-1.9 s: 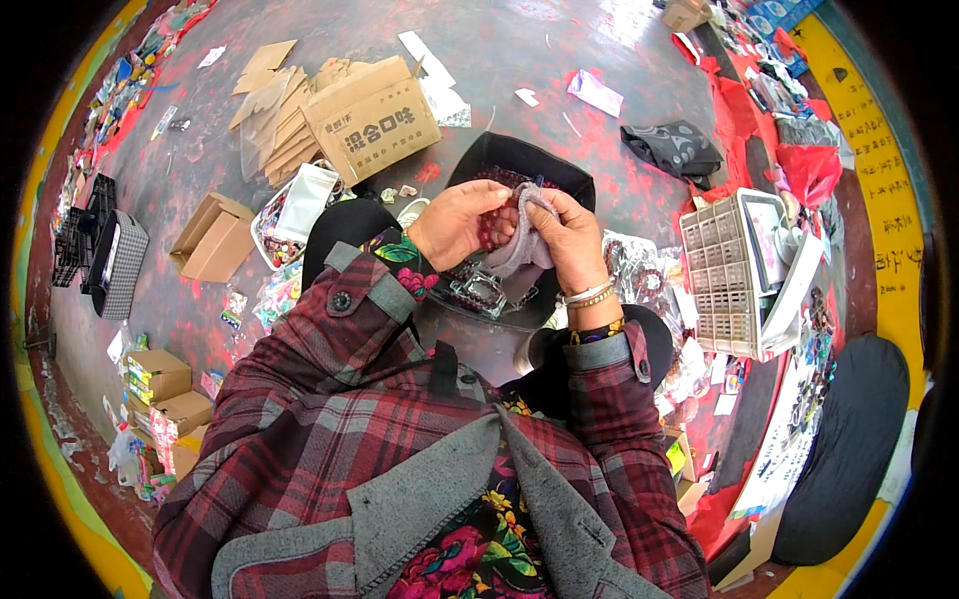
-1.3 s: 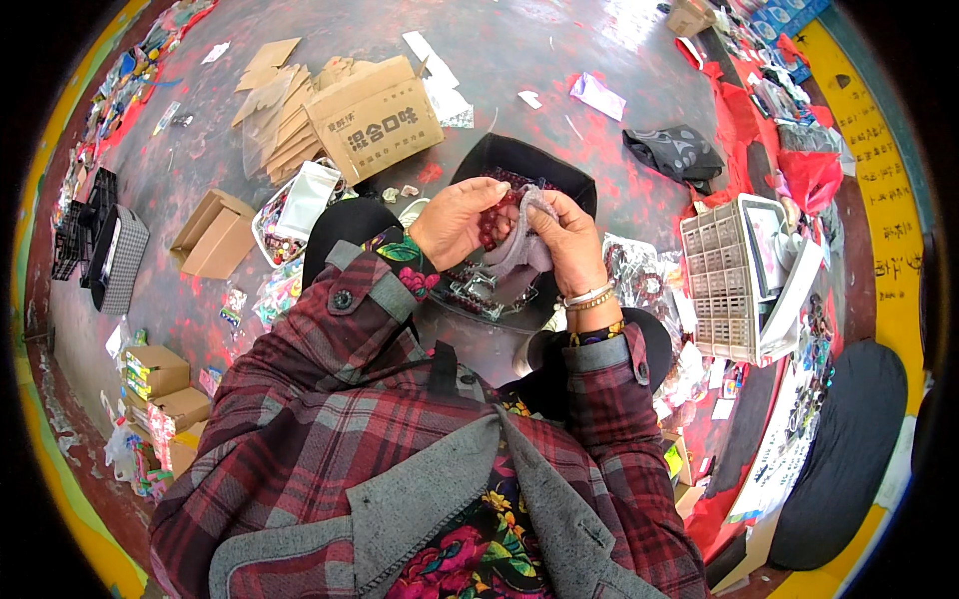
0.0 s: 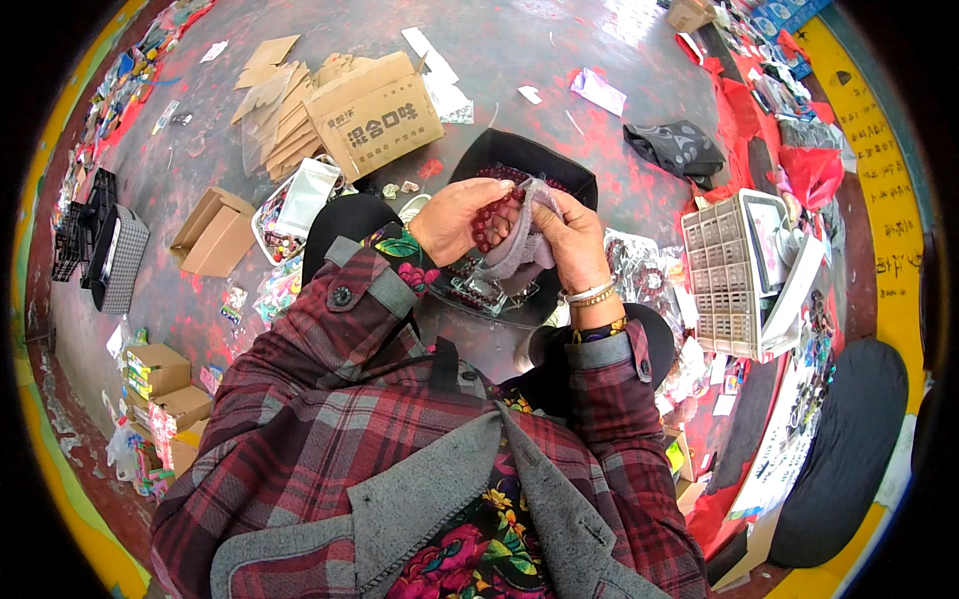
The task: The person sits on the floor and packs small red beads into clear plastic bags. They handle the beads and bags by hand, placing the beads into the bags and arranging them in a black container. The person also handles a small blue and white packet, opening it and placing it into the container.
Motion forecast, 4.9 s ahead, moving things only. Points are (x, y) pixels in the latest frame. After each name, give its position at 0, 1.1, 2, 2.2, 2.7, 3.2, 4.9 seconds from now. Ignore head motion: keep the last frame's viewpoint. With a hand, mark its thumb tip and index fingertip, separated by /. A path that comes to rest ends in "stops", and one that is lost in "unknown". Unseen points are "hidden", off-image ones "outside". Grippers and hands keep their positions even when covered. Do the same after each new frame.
red bead bracelet: (496, 220) (498, 219) (500, 214) (498, 212) (497, 211) (494, 224) (509, 196)
left hand: (503, 182)/(517, 198) (504, 183)/(517, 201) (505, 186)/(514, 203) (500, 178)/(513, 192) (496, 174)/(515, 189) (504, 186)/(521, 201) (495, 175)/(515, 172)
right hand: (536, 203)/(526, 199) (539, 202)/(530, 199) (545, 197)/(532, 194) (540, 199)/(530, 194) (537, 201)/(529, 192) (537, 202)/(528, 200) (555, 192)/(532, 194)

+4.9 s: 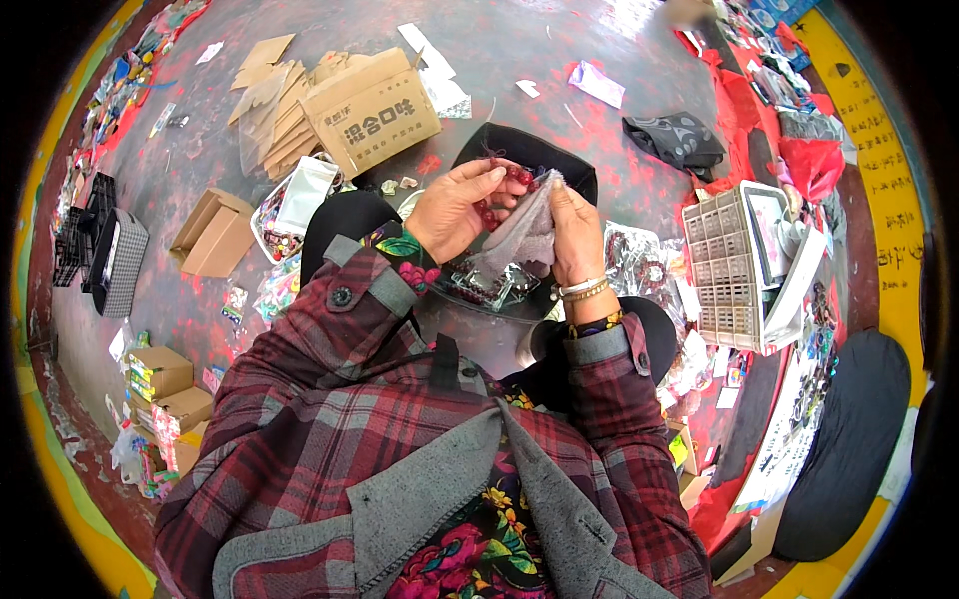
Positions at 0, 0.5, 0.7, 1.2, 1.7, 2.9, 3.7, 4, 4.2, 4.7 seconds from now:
red bead bracelet: (506, 190) (491, 190) (492, 200) (497, 233) (497, 246) (484, 212) (494, 186) (493, 188) (491, 201) (509, 202)
gray wiping cloth: (526, 235) (501, 244) (517, 253) (541, 203) (540, 216) (515, 249) (475, 314) stops
left hand: (492, 169)/(512, 166) (484, 156)/(503, 152) (487, 158)/(506, 158) (517, 210)/(526, 207) (525, 217)/(525, 226) (485, 167)/(497, 165) (481, 159)/(490, 155) (471, 158)/(494, 157) (470, 159)/(490, 163) (498, 174)/(512, 178)
right hand: (553, 186)/(530, 187) (512, 212)/(501, 212) (522, 220)/(514, 222) (565, 194)/(538, 186) (545, 199)/(542, 181) (511, 241)/(500, 233) (481, 216)/(511, 175) (488, 222)/(507, 189) (485, 232)/(510, 187) (504, 225)/(520, 173)

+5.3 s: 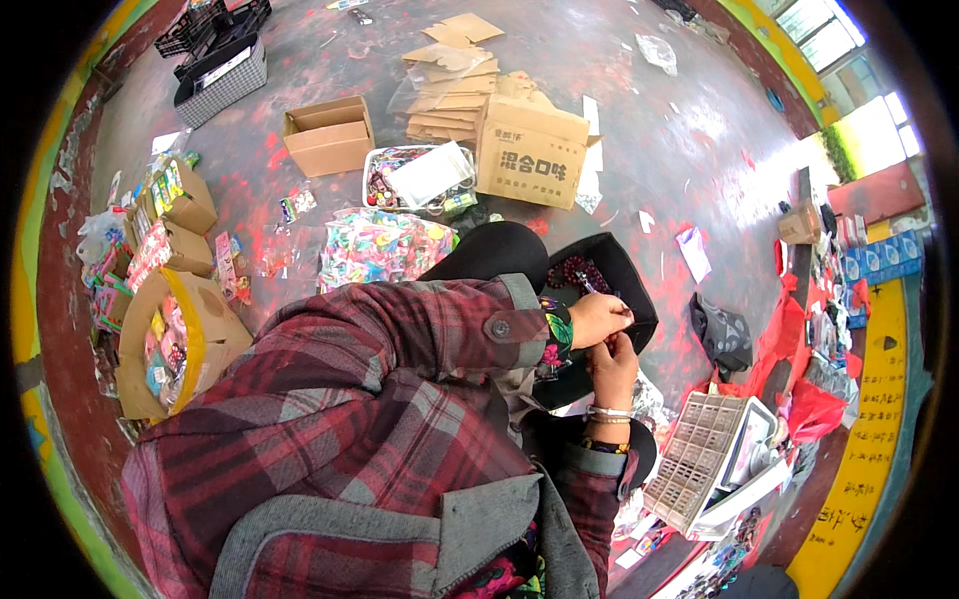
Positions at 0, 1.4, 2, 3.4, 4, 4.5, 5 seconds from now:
red bead bracelet: (613, 343) (589, 327) (582, 326) stops
clear plastic bag: hidden hidden hidden hidden (434, 181) (421, 195) (416, 194)
white stack of plastic bags: (432, 174) (439, 184) (427, 184) (427, 185) (434, 180) (423, 193) (421, 189)
left hand: (628, 321)/(627, 321) (385, 205)/(373, 213) (398, 207)/(393, 211) (388, 209)/(381, 211) (408, 183)/(408, 189) (388, 205)/(384, 209) (371, 210)/(364, 215)
right hand: (598, 335)/(603, 333) (572, 332)/(566, 323) (575, 336)/(570, 329) (572, 338)/(566, 332) stops

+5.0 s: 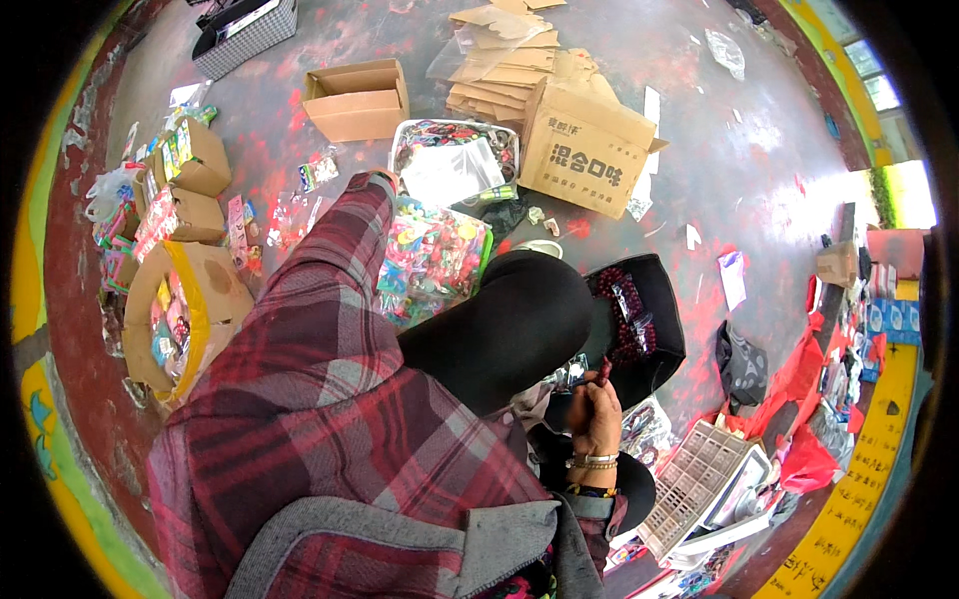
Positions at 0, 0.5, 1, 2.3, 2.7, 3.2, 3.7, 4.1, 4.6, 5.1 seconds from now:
red bead bracelet: (604, 371) (620, 380) (699, 422) (723, 425) (721, 420) (723, 420) (708, 409) (696, 400) (689, 396) (689, 394)
clear plastic bag: (451, 172) (429, 124) (660, 271) (677, 385) (681, 385) (670, 386) (657, 393) (650, 396) (640, 395) (636, 395)
left hand: (398, 186)/(391, 190) (420, 140)/(416, 142) (647, 264)/(646, 265) (698, 343)/(702, 339) (701, 340)/(701, 346) (689, 349)/(684, 355) (669, 380)/(667, 377) (664, 372)/(669, 375) (658, 356)/(660, 359) (656, 360)/(659, 359)
right hand: (593, 385)/(589, 375) (611, 387)/(612, 370) (670, 411)/(678, 408) (709, 412)/(710, 414) (706, 409)/(707, 411) (707, 407)/(715, 399) unknown

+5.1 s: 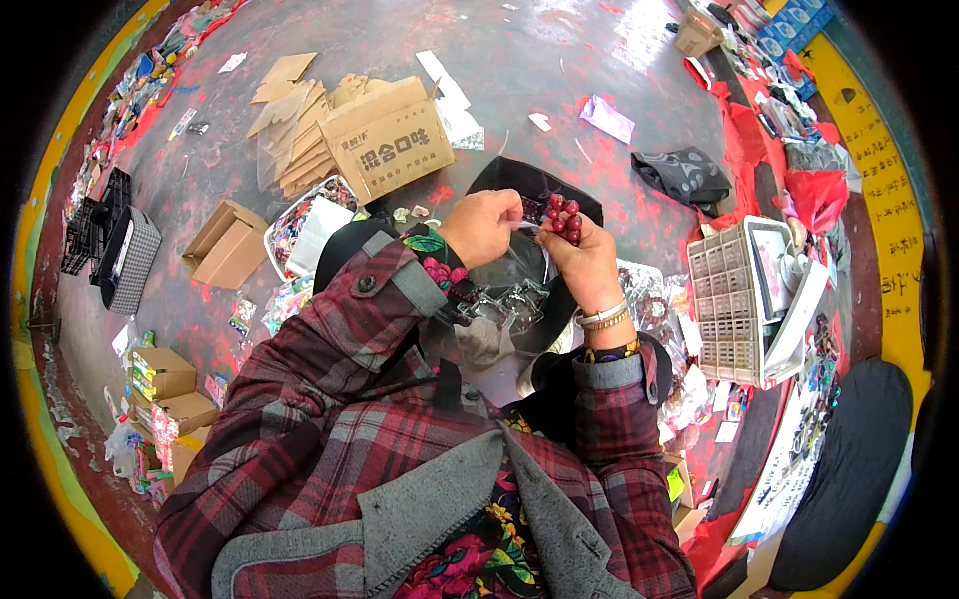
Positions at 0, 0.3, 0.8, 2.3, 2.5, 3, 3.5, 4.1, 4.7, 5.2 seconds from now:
red bead bracelet: (562, 219) (566, 217) (559, 232) (532, 275) (533, 277) (541, 232) (546, 251) (537, 268) (530, 261) (528, 245)
clear plastic bag: (518, 261) (525, 253) (524, 251) (516, 294) (514, 296) (534, 266) (539, 261) (534, 264) (530, 258) (535, 246)
left hand: (506, 221)/(511, 219) (511, 223)/(513, 222) (505, 218)/(501, 217) (529, 254)/(527, 259) (533, 254)/(532, 263) (525, 217)/(533, 231) (531, 226)/(535, 239) (532, 238)/(530, 248) (533, 220)/(537, 233) (527, 207)/(534, 220)
right hand: (543, 233)/(546, 230) (548, 231)/(551, 230) (559, 232)/(557, 236) (537, 269)/(552, 265) (533, 271)/(546, 271) (580, 225)/(571, 202) (566, 239)/(565, 223) (567, 261)/(556, 235) (558, 248)/(561, 235) (586, 227)/(585, 217)

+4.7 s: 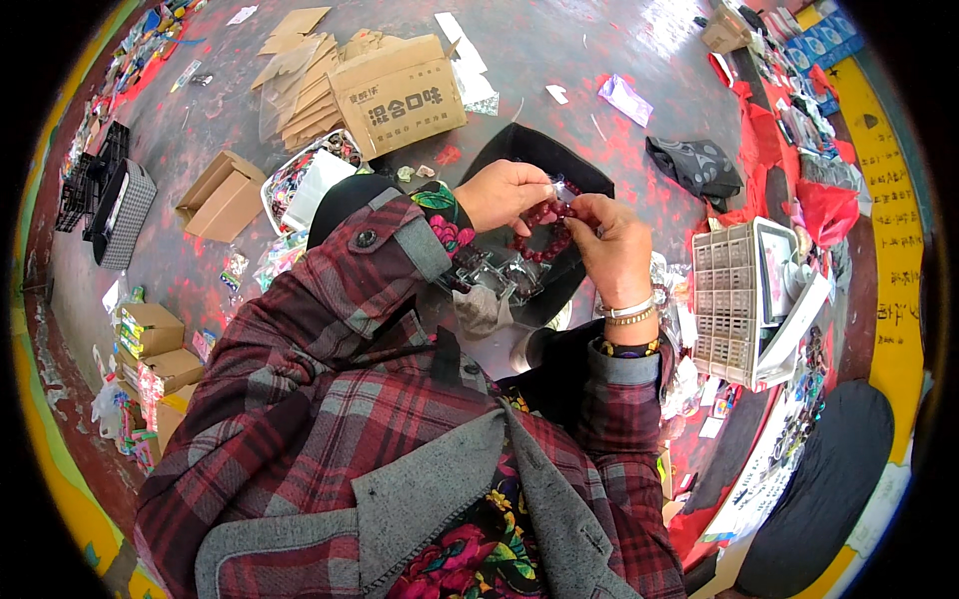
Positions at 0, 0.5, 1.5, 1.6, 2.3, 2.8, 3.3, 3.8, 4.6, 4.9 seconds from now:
red bead bracelet: (544, 232) (544, 215) (545, 153) (539, 122) (588, 159) (551, 218) (562, 185) (516, 165) (538, 213) (533, 215)
clear plastic bag: (544, 229) (551, 217) (538, 138) (532, 119) (574, 161) (545, 214) (554, 179) (510, 156) (533, 210) (529, 207)
left hand: (551, 190)/(553, 204) (546, 176)/(551, 190) (521, 131)/(542, 129) (501, 107)/(526, 99) (558, 217)/(556, 217) (537, 269)/(527, 277) (556, 246)/(543, 259) (504, 164)/(515, 147) (533, 206)/(551, 193) (539, 219)/(558, 201)
right hand: (574, 222)/(579, 208) (606, 204)/(606, 193) (619, 184)/(609, 183) (579, 189)/(568, 188) (620, 191)/(620, 200) (580, 238)/(586, 244) (599, 205)/(590, 205) (538, 223)/(527, 217) (567, 218)/(566, 217) (566, 212)/(565, 211)

